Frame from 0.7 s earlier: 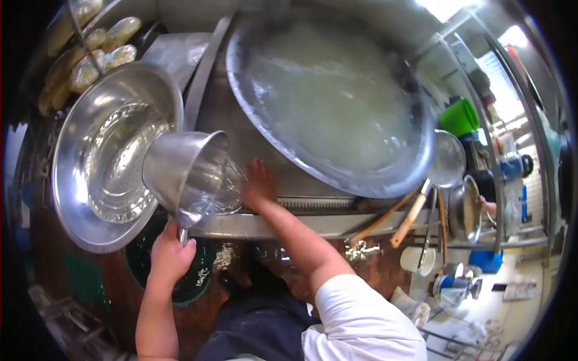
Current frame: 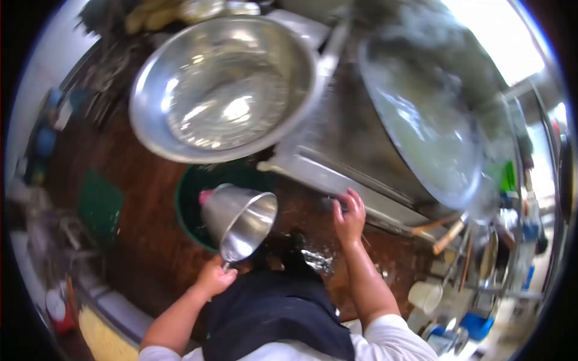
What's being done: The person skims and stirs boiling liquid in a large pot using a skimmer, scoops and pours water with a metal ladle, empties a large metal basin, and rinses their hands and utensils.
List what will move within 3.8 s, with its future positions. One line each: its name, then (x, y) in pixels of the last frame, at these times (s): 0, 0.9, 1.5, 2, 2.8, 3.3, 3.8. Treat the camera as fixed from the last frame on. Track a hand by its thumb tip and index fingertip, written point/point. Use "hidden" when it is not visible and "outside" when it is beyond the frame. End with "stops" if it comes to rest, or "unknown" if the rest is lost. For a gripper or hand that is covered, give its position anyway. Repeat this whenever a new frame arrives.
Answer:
deep steel ladle with metal handle: (238, 221) (241, 220) (344, 218) (458, 236) (514, 237) (503, 242) (483, 212)
mesh skimmer with wooden handle: (483, 201) (483, 201) (483, 201) (483, 201) (483, 202) (479, 193) (494, 193)
left hand: (236, 273)/(231, 258) (252, 253)/(249, 251) (294, 230)/(298, 218) (390, 197)/(385, 178) (471, 241)/(466, 240) (473, 233)/(472, 237) (479, 236)/(480, 230)
right hand: (338, 203)/(342, 198) (276, 277)/(276, 276) (336, 304)/(337, 293) (441, 293)/(437, 286) (498, 261)/(498, 259) (490, 276)/(488, 271) (470, 230)/(466, 228)

